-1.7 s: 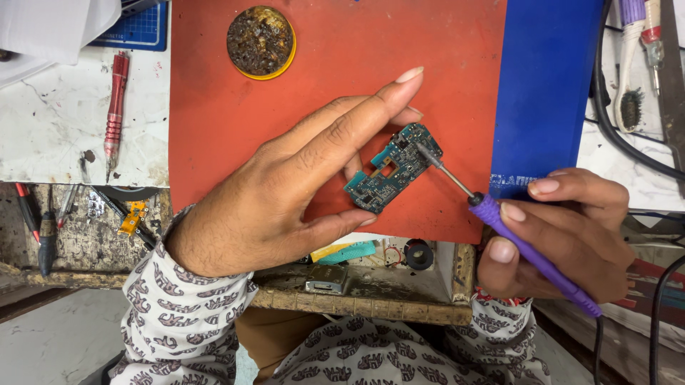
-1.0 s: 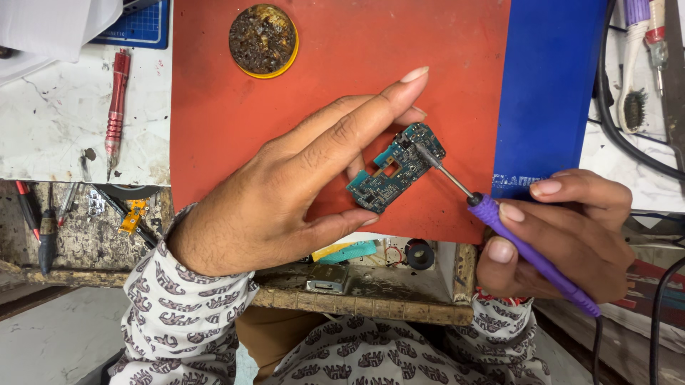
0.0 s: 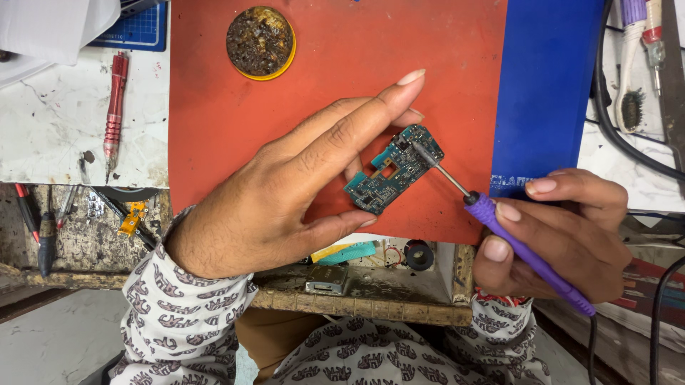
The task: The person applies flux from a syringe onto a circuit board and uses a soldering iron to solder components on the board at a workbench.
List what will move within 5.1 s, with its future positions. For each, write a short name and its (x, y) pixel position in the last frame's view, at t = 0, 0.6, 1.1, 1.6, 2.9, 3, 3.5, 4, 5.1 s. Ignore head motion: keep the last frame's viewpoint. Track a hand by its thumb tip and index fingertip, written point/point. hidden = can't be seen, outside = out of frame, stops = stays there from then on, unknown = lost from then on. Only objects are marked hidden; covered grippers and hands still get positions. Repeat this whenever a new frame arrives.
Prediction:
green circuit board: (395, 170) (393, 170) (400, 179) (401, 168) (399, 177) (400, 176) (404, 164) (380, 158) (381, 165)
purple soldering iron: (503, 230) (501, 229) (520, 228) (536, 227) (541, 243) (541, 243) (525, 240) (531, 237) (499, 229)
left hand: (375, 228)/(409, 82) (376, 227)/(408, 80) (386, 248)/(411, 76) (386, 231)/(400, 77) (389, 232)/(407, 86) (388, 234)/(405, 88) (370, 215)/(381, 100) (381, 230)/(392, 101) (382, 218)/(399, 115)
right hand: (495, 222)/(500, 206) (494, 222)/(499, 205) (514, 236)/(527, 213) (525, 235)/(553, 209) (525, 228)/(543, 217) (527, 230)/(543, 219) (520, 230)/(530, 217) (531, 234)/(542, 221) (503, 232)/(499, 213)

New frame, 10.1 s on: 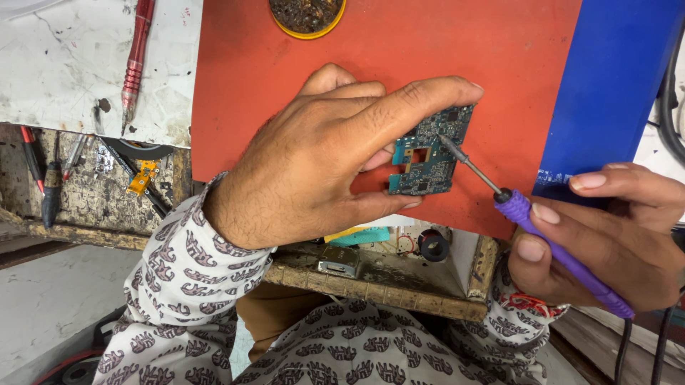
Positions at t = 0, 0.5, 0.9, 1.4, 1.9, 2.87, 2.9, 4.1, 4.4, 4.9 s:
green circuit board: (431, 151) (433, 150) (410, 185) (411, 201) (438, 216) (422, 229) (422, 223) (376, 249) (406, 247) (407, 233)
purple soldering iron: (534, 227) (550, 227) (565, 251) (580, 208) (583, 220) (536, 328) (540, 315) (596, 305) (627, 253) (591, 298)
left hand: (417, 203)/(471, 87) (414, 212)/(474, 90) (405, 243)/(442, 123) (408, 249)/(433, 147) (441, 256)/(451, 147) (431, 262)/(477, 242) (431, 258)/(476, 238) (388, 269)/(357, 182) (396, 273)/(419, 175) (405, 273)/(423, 187)
right hand: (535, 226)/(540, 205) (542, 227)/(557, 210) (558, 249)/(575, 228) (542, 202)/(557, 174) (489, 209)/(507, 165) (535, 312)/(555, 270) (531, 307)/(549, 266) (570, 319)/(610, 265) (648, 270)/(623, 242) (571, 292)/(582, 266)

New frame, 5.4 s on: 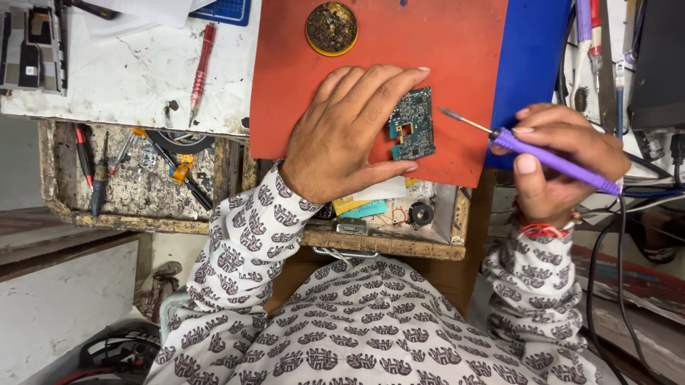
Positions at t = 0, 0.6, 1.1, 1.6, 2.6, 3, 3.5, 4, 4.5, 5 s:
green circuit board: (412, 124) (408, 139) (418, 109) (420, 100) (400, 79) (398, 73) stops
purple soldering iron: (530, 151) (537, 148) (533, 150) (517, 152) (442, 156) (430, 161) stops
left hand: (407, 173)/(421, 68) (399, 186)/(418, 93) (415, 148)/(411, 78) (396, 140)/(404, 75) (378, 119)/(374, 80) (374, 111)/(372, 68) (376, 113)/(373, 71) (377, 114)/(374, 75) (377, 113)/(374, 73) (376, 114)/(375, 69)
right hand: (520, 146)/(523, 127) (540, 152)/(544, 129) (534, 147)/(537, 126) (513, 156)/(524, 130) (433, 153)/(447, 146) (422, 156)/(435, 152) (421, 157)/(426, 145) stops

